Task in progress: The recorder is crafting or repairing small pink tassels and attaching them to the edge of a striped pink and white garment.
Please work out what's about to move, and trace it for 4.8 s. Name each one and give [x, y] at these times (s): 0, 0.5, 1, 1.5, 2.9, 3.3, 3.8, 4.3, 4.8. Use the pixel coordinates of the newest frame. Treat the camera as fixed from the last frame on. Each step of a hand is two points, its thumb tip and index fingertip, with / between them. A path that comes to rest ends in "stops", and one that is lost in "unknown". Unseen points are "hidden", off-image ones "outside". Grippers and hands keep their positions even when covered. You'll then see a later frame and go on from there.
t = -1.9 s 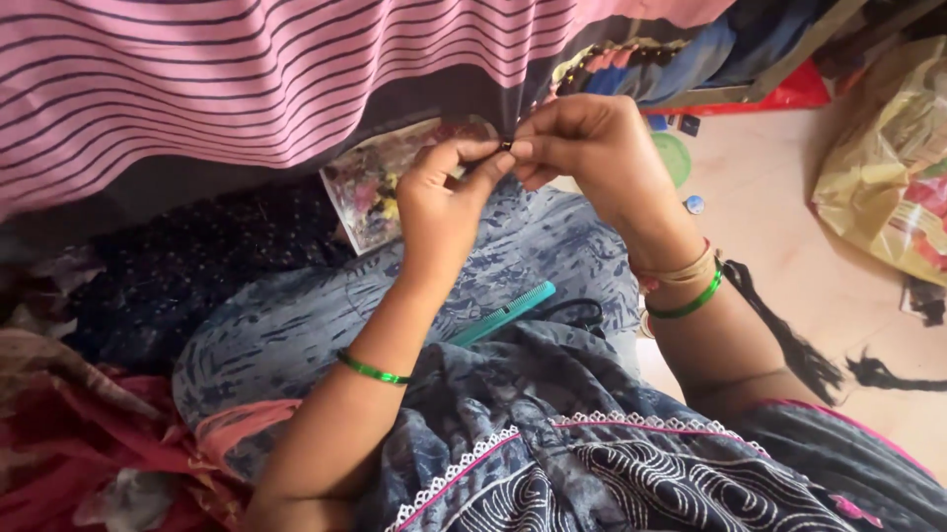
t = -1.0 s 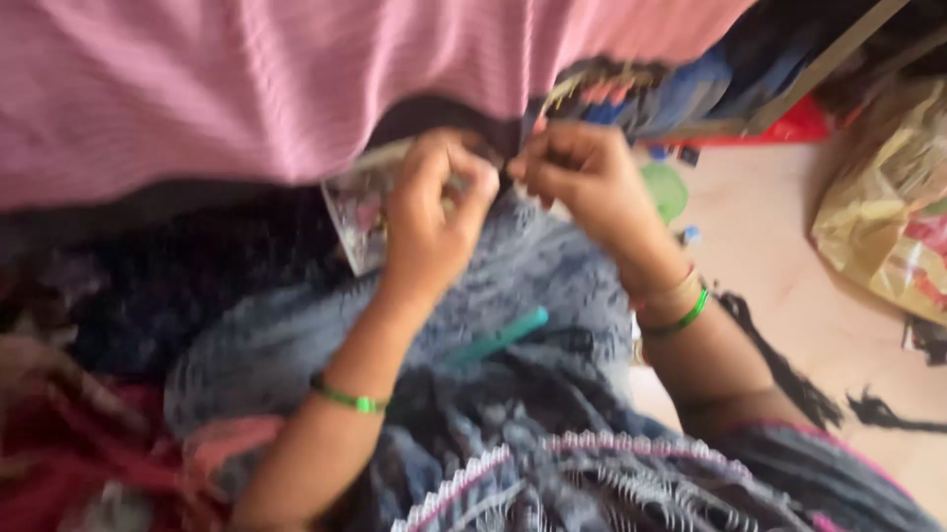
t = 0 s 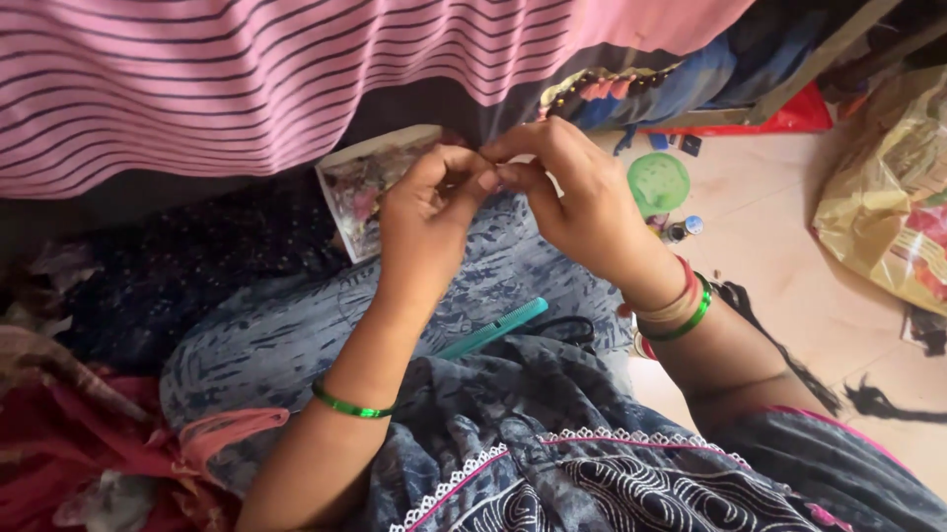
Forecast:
pink striped garment with tassels: [311, 86] [303, 93] [319, 86] [319, 87] [328, 65] [337, 64] [318, 78] [335, 81] [319, 81]
thin gold thread: hidden hidden hidden hidden [489, 131] [482, 142] [494, 153] [505, 165] [516, 176]
left hand: [493, 177]/[489, 174] [498, 179]/[494, 179] [509, 200]/[498, 192] [483, 169]/[505, 127] [509, 174]/[507, 167] [485, 174]/[479, 169] [499, 172]/[489, 174] [523, 186]/[516, 181] [489, 155]/[481, 165]
right hand: [507, 168]/[501, 152] [516, 172]/[514, 155] [518, 152]/[525, 143] [529, 169]/[532, 162] [539, 154]/[531, 124] [507, 182]/[493, 157] [519, 172]/[516, 150] [566, 165]/[573, 145] [546, 174]/[560, 171]

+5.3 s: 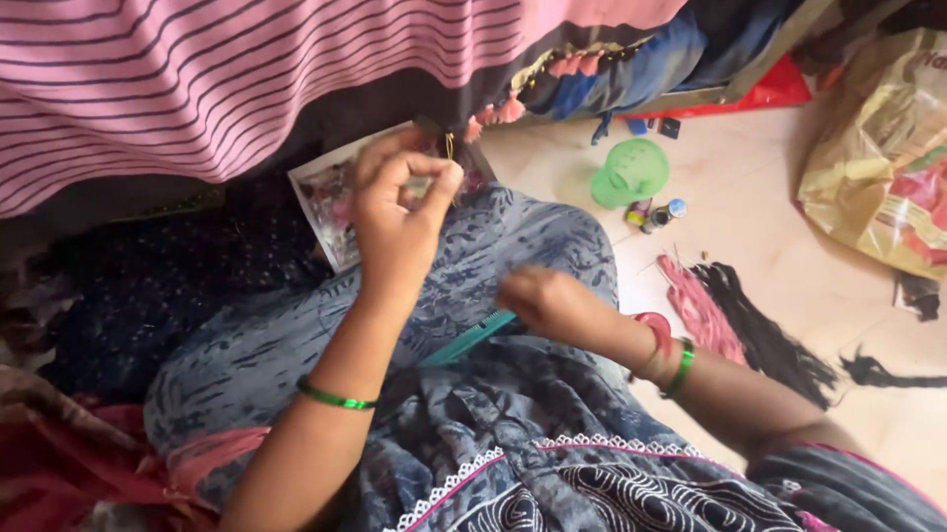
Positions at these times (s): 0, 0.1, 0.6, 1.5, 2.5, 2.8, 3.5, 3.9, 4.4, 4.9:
black-handled scissors: [572, 326] [575, 325] [587, 320] [609, 217] [533, 144] [551, 157] [556, 337] stops
black thread bundle with needle: hidden hidden hidden [436, 182] [446, 168] [439, 184] [413, 328] [413, 237] [523, 211] [678, 174]
pink striped garment with tassels: [281, 81] [288, 88] [301, 75] [252, 114] [252, 112] [246, 111] [204, 149] stops
left hand: [458, 173]/[448, 173] [454, 160]/[443, 152] [446, 145]/[437, 148] [435, 119]/[427, 107] [450, 154]/[461, 156] [440, 167]/[453, 171] [397, 415]/[416, 423] [345, 304]/[358, 297] [485, 222]/[489, 187] [441, 210]/[412, 150]
right hand: [512, 308]/[508, 298] [549, 341]/[539, 327] [634, 337]/[613, 323] [640, 277]/[646, 254] [592, 212]/[612, 150] [609, 214]/[613, 170] [438, 239]/[418, 235] [491, 148]/[489, 145] [468, 241]/[471, 226] [763, 87]/[816, 43]

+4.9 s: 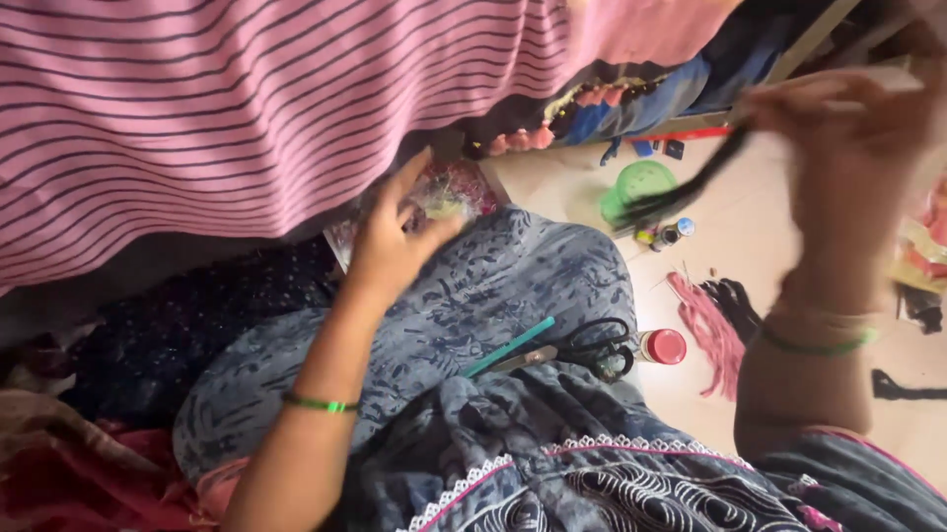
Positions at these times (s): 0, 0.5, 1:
pink striped garment with tassels: [311, 106] [287, 104] [254, 115]
left hand: [452, 222]/[423, 163] [449, 180]/[457, 184] [444, 213]/[447, 201]
right hand: [771, 104]/[822, 63] [489, 192]/[486, 198] [486, 205]/[474, 205]

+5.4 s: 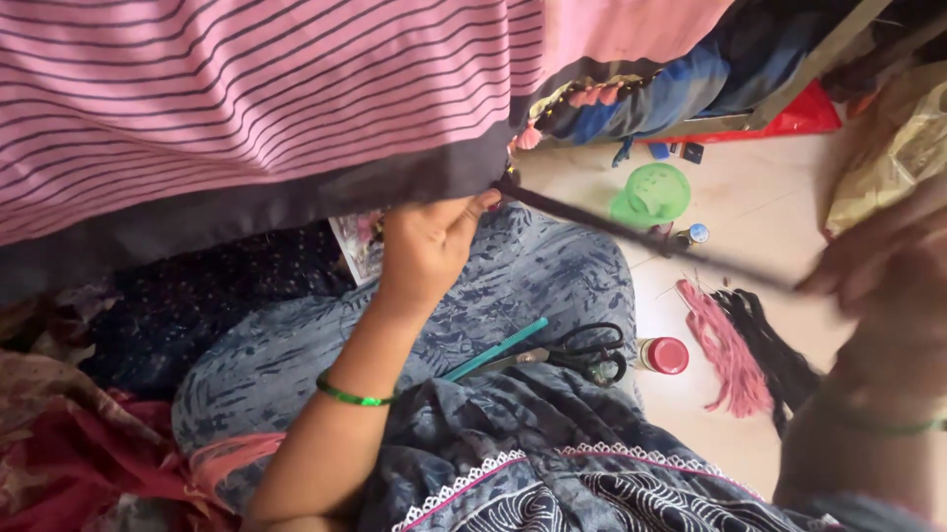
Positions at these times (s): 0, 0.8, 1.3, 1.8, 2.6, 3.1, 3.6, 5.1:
turquoise comb: [497, 349] [497, 349] [497, 349] [489, 351] [528, 169] [538, 158] [545, 205] [473, 357]
black thread bundle with needle: hidden [473, 198] [481, 208] [451, 200] [460, 235] [462, 216] [461, 200] [499, 228]
pink striped garment with tassels: [311, 103] [307, 60] [312, 110] [301, 103] [283, 91] [282, 96] [300, 65] [313, 94]
left hand: [483, 191]/[487, 184] [461, 192]/[457, 178] [460, 156]/[436, 191] [473, 136]/[481, 145] [470, 151]/[476, 169] [465, 155]/[470, 175] [463, 158]/[464, 180] [491, 171]/[502, 198]

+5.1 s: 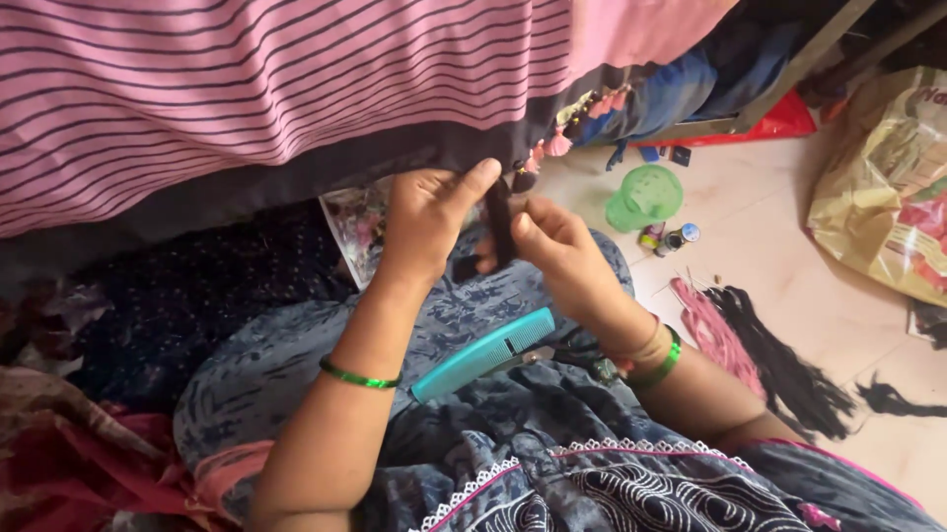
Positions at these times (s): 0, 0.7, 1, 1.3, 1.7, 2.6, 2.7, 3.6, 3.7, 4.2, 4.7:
black thread bundle with needle: [500, 225] [501, 236] [485, 236] [485, 235] [477, 219] [492, 221] [481, 215] [470, 215] [478, 207] [480, 193] [485, 220]
pink striped garment with tassels: [311, 92] [301, 79] [301, 83] [304, 83] [284, 88] [299, 61] [293, 68] [292, 100] [294, 104] [282, 116] [302, 102]
left hand: [491, 167]/[502, 194] [492, 197]/[502, 185] [484, 189]/[504, 193] [473, 182]/[475, 176] [471, 166]/[477, 179] [467, 176]/[473, 176] [469, 174]/[471, 176] [436, 160]/[449, 158] [453, 163]/[464, 162] [471, 161]/[488, 168] [491, 181]/[491, 189]
right hand: [519, 217]/[488, 217] [510, 259]/[499, 283] [513, 208]/[474, 209] [490, 148]/[479, 151] [484, 184]/[481, 160] [594, 96]/[581, 104] outside/[623, 9] [857, 137]/[852, 133] [728, 161]/[728, 164] [499, 248]/[484, 198] [535, 181]/[511, 175]

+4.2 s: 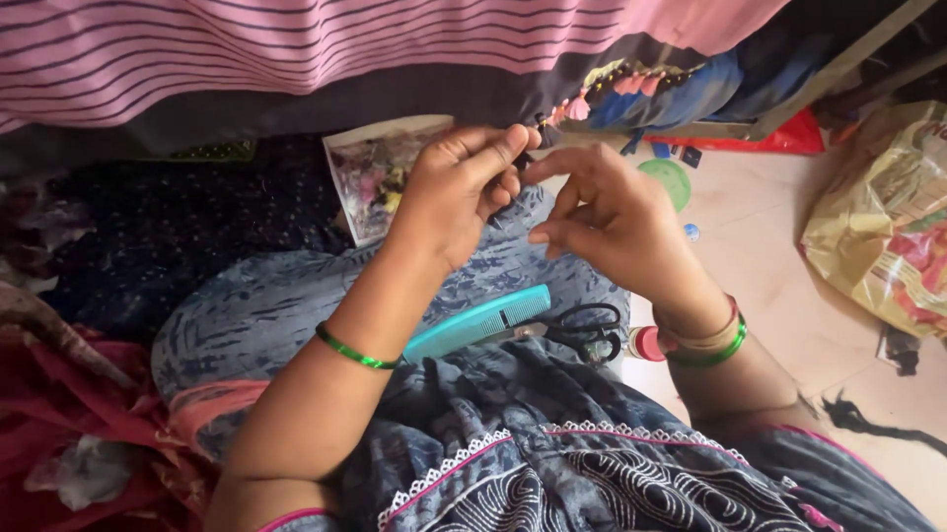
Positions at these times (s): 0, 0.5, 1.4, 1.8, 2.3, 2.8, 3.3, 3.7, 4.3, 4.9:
black thread bundle with needle: [518, 170] [521, 198] [474, 172] [465, 158] [470, 190] [436, 162] [469, 204] [439, 171] [477, 157] hidden
pink striped garment with tassels: [326, 52] [353, 39] [276, 38] [296, 51] [330, 42] [328, 19] [345, 40] [352, 38] [329, 41] [336, 54]
left hand: [516, 135]/[531, 145] [536, 158]/[532, 167] [485, 139]/[496, 125] [486, 141]/[479, 128] [494, 147]/[492, 134] [481, 148]/[471, 134] [486, 158]/[486, 151] [486, 159]/[478, 150] [502, 145]/[499, 137] [502, 138]/[490, 152]
right hand: [534, 228]/[528, 174] [587, 163]/[566, 153] [473, 120]/[454, 112] [478, 94]/[459, 71] [555, 184]/[540, 177] [459, 106]/[417, 68] [514, 162]/[513, 139] [509, 159]/[488, 148] [522, 129]/[526, 127] [518, 138]/[521, 143]

